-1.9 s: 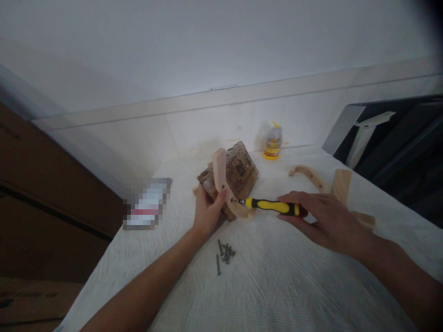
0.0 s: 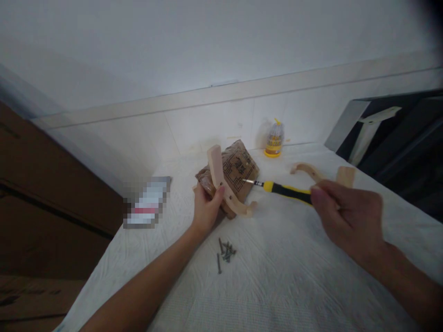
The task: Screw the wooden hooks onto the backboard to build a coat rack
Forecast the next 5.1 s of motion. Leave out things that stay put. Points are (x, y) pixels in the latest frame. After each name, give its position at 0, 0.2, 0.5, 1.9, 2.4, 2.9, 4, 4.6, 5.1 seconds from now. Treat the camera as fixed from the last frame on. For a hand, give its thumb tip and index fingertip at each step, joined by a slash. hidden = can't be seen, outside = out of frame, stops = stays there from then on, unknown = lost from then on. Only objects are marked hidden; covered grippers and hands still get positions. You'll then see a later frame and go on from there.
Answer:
yellow and black screwdriver: (285, 191) (290, 202) (273, 244) (284, 264) stops
cardboard-wrapped backboard: (231, 174) (230, 175) (229, 172) (233, 177) (240, 187) hidden (245, 183) stops
curved wooden hook: (224, 188) (215, 186) (211, 186) (212, 185) (215, 189) hidden (217, 189) stops
curved wooden hook: (345, 177) (345, 177) (345, 177) (352, 202) (315, 158) (241, 197) (239, 190) (237, 189) (245, 183)
left hand: (224, 185)/(216, 181) (215, 181)/(210, 178) (210, 180)/(209, 175) (212, 178)/(213, 176) (214, 180)/(217, 177) unknown
right hand: (310, 186)/(319, 213) (314, 188)/(309, 211) (271, 214)/(286, 229) (340, 215)/(373, 221) (346, 170)/(335, 168) (268, 178)/(272, 177) (255, 222)/(251, 217) (246, 218)/(249, 217) (250, 211)/(252, 211)

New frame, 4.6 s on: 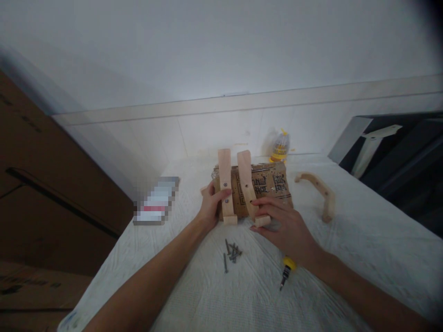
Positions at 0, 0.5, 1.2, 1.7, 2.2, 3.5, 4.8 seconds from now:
curved wooden hook: (248, 192) (257, 187) (254, 188) (250, 191) (247, 193) stops
left hand: (232, 192)/(228, 182) (233, 194)/(227, 183) (236, 195)/(225, 181) (236, 196)/(226, 182) (237, 195)/(227, 182) (248, 192)/(226, 177) (246, 193)/(224, 176)
right hand: (253, 221)/(256, 220) (257, 214)/(259, 214) (255, 216)/(258, 219) (252, 220)/(254, 223) (249, 222)/(251, 224) (250, 222)/(251, 224) (241, 255)/(239, 263)

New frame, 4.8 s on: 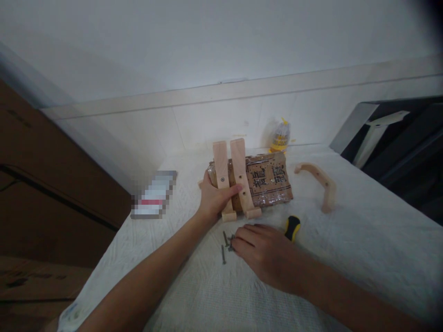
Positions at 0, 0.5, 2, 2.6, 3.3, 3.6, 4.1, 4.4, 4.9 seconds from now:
dark metal screw: (232, 246) (242, 225) (244, 180) (244, 183) (243, 179) stops
dark metal screw: hidden (236, 246) (236, 246) (236, 246) (226, 242) (223, 241) (256, 206) (256, 193) (249, 196)
right hand: (238, 247)/(237, 254) (261, 227)/(248, 231) (250, 182)/(246, 192) (245, 182)/(243, 180) (230, 247)/(227, 251) (228, 249)/(229, 259) (258, 209)/(257, 213) (258, 194)/(262, 191) (252, 199)/(255, 197)

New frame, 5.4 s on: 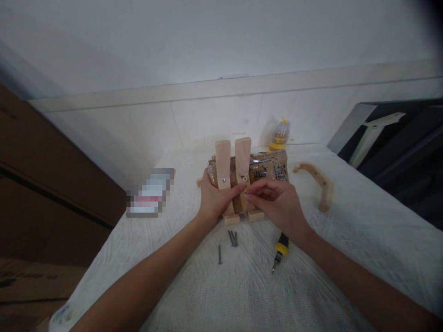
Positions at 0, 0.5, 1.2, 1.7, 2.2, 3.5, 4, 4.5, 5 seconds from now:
yellow and black screwdriver: (282, 246) (282, 246) (289, 227) (299, 174) (282, 187) (287, 196) (284, 194) (289, 195) (274, 203)
left hand: (245, 185)/(222, 168) (244, 186)/(222, 169) (242, 185)/(221, 169) (242, 185)/(223, 170) (247, 186)/(230, 175) (247, 187)/(226, 173) (246, 187)/(227, 174) (246, 187)/(228, 175) (246, 186)/(226, 172)
right hand: (245, 195)/(250, 194) (242, 196)/(255, 194) (305, 228)/(294, 224) (293, 179)/(314, 167) (284, 201)/(285, 192) (311, 219)/(309, 195) (312, 220)/(303, 201) (298, 212)/(326, 198) (296, 233)/(284, 215)

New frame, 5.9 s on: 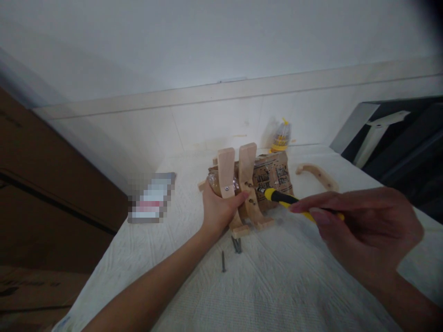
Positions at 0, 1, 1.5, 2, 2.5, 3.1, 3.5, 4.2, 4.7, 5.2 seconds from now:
yellow and black screwdriver: (291, 202) (281, 203) (290, 205) (278, 207) (285, 207) (279, 210) (273, 210) (273, 211) (278, 211) (276, 213)
right hand: (307, 214)/(327, 209) (299, 231)/(284, 220) (308, 216)/(319, 216) (308, 233)/(289, 216) (299, 227)/(315, 215) (288, 237)/(303, 224) (292, 238)/(278, 232) (291, 247)/(275, 227) (288, 240)/(309, 217) (286, 241)/(289, 224)

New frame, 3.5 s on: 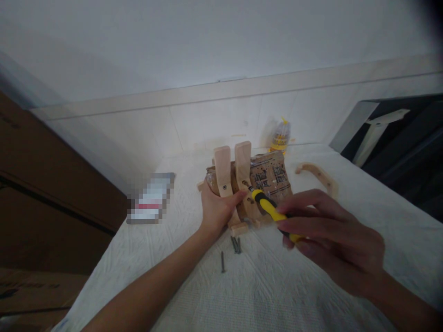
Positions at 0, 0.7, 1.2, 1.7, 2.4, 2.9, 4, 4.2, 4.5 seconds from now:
yellow and black screwdriver: (272, 210) (272, 211) (276, 211) (275, 213) (274, 213) (276, 205) (276, 203) (276, 206) (282, 196)
right hand: (291, 238)/(277, 232) (290, 247)/(274, 228) (287, 241)/(308, 217) (285, 242)/(287, 225) (279, 239)/(288, 231) (291, 234)/(285, 214) (290, 231)/(281, 218) (285, 228)/(289, 219) (302, 207)/(295, 211)

